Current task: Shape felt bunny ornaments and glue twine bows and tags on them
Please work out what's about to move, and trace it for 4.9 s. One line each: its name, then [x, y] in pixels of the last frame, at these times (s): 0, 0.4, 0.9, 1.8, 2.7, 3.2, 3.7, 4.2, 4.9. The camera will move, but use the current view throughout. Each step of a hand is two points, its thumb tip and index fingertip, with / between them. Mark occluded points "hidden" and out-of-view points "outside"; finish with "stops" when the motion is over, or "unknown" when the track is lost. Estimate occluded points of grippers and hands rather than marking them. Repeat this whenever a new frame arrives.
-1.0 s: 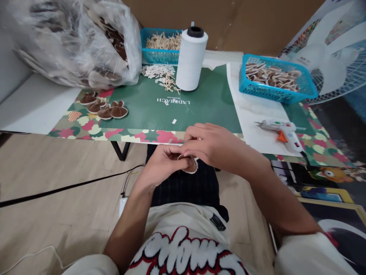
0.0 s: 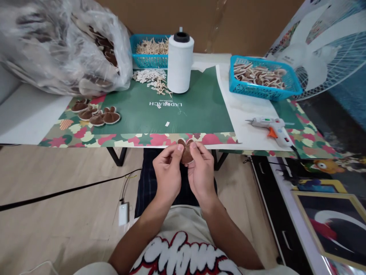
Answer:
brown felt bunny ornament: [186, 151] [186, 148] [183, 149] [186, 167] [184, 162] [188, 162] [187, 166] [190, 168] [185, 157]
left hand: [183, 146]/[185, 150] [187, 145]/[187, 148] [174, 138]/[184, 145] [188, 164]/[190, 165] [185, 162]/[180, 155] [189, 160]/[185, 154] [196, 169]/[188, 161] [189, 168]/[186, 154] [190, 164]/[183, 150]
right hand: [192, 142]/[187, 152] [190, 144]/[187, 149] [190, 139]/[183, 147] [191, 156]/[186, 167] [184, 161]/[190, 164] [200, 147]/[194, 142] [189, 155]/[192, 162] [198, 164]/[193, 163] [195, 162]/[191, 151]

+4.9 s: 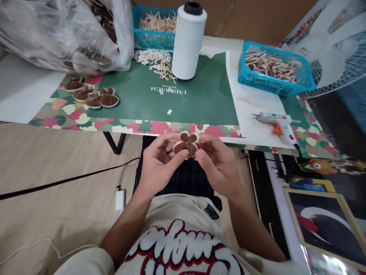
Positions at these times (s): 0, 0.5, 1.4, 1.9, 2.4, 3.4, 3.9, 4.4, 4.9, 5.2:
brown felt bunny ornament: [186, 145] [186, 142] [184, 136] [183, 134] [183, 134] [101, 111] [179, 108] [192, 105] [193, 108] [193, 110]
white hot glue gun: [277, 123] [277, 123] [277, 123] [277, 123] [277, 123] [277, 123] [274, 120] [261, 111] [240, 96] [229, 104]
left hand: [192, 152]/[185, 138] [190, 139]/[188, 141] [185, 128]/[185, 137] [185, 132]/[186, 131] [182, 132]/[183, 132] [110, 105]/[109, 105] [181, 115]/[181, 109] [186, 120]/[192, 115] [191, 127]/[200, 115] [193, 126]/[199, 118]
right hand: [198, 151]/[193, 139] [191, 140]/[188, 140] [191, 126]/[186, 136] [191, 124]/[186, 131] [188, 130]/[184, 131] [200, 133]/[201, 131] [271, 130]/[282, 126] unknown

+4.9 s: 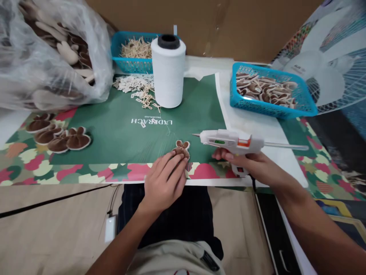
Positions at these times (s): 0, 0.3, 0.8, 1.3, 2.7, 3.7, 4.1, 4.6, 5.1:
brown felt bunny ornament: [181, 150] [182, 151] [182, 150] [182, 150] [178, 151] [116, 156] [117, 154] [123, 155] [128, 161]
white hot glue gun: [236, 145] [223, 150] [221, 150] [221, 150] [247, 145] [241, 148] stops
left hand: [181, 171]/[190, 160] [183, 170]/[190, 161] [183, 169]/[190, 161] [183, 170]/[191, 160] [182, 170]/[188, 159] [123, 168]/[122, 164] [122, 167]/[122, 161] [129, 168]/[130, 163] [136, 175]/[137, 170]
right hand: [223, 154]/[218, 156] [214, 160]/[215, 163] [213, 161]/[216, 165] [215, 163]/[219, 165] [239, 147]/[238, 151] [142, 160]/[137, 152] [136, 156]/[135, 155] [145, 115]/[141, 115] [146, 111]/[146, 114]

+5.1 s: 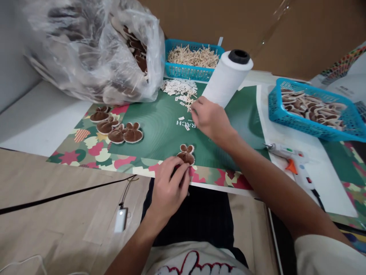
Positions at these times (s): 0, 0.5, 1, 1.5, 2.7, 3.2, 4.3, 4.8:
brown felt bunny ornament: [186, 156] [196, 155] [196, 155] [196, 155] [197, 156] [197, 157] [200, 161] [202, 160]
twine bow: hidden [204, 164] [197, 167] [194, 150] [191, 151] [191, 151] stops
left hand: [185, 170]/[191, 165] [202, 184]/[204, 168] [195, 169]/[200, 166] [192, 154]/[193, 148] [190, 154]/[195, 149] [191, 154]/[195, 150] [192, 156]/[196, 151] [195, 166]/[197, 150]
right hand: [194, 111]/[191, 114] [204, 162]/[204, 161] [200, 166]/[196, 161] [197, 150]/[194, 151] [201, 154]/[191, 153] [201, 158]/[191, 152] [205, 154]/[197, 154] [255, 157]/[252, 151]

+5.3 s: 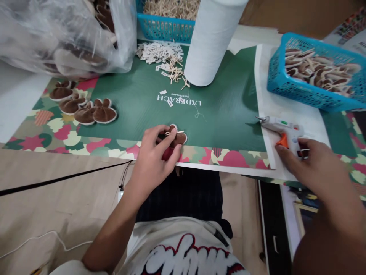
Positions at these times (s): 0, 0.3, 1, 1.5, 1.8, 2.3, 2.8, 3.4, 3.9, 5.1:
white hot glue gun: [287, 131] [303, 127] [235, 142] [228, 143] [228, 143] [228, 143] [229, 141] [230, 140] [230, 142] hidden
right hand: [279, 146]/[289, 146] [291, 145]/[290, 145] [222, 156]/[218, 154] [216, 156]/[215, 155] [216, 157]/[216, 156] [217, 156]/[220, 159] [219, 155]/[223, 158] [218, 154]/[225, 158] [219, 157]/[224, 160] [226, 111]/[227, 119]

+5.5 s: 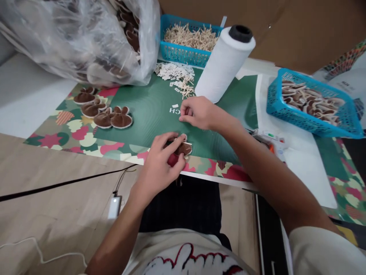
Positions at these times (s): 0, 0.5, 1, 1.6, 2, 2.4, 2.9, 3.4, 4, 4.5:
small white tag: [181, 118] hidden hidden [193, 159] [201, 145] [192, 147] stops
left hand: [181, 153]/[190, 137] [189, 167]/[192, 157] [199, 174]/[203, 164] [189, 156]/[185, 163] [190, 154]/[189, 150] [187, 154]/[194, 145] [187, 156]/[195, 149] [188, 156]/[197, 148] [190, 157]/[196, 149] [186, 155]/[195, 149]
right hand: [179, 119]/[183, 118] [198, 168]/[196, 167] [203, 175]/[203, 164] [199, 162]/[198, 159] [205, 147]/[201, 149] [197, 146]/[192, 148] [195, 147]/[190, 149] [200, 154]/[192, 148] [197, 154]/[190, 147] [196, 155]/[189, 146]

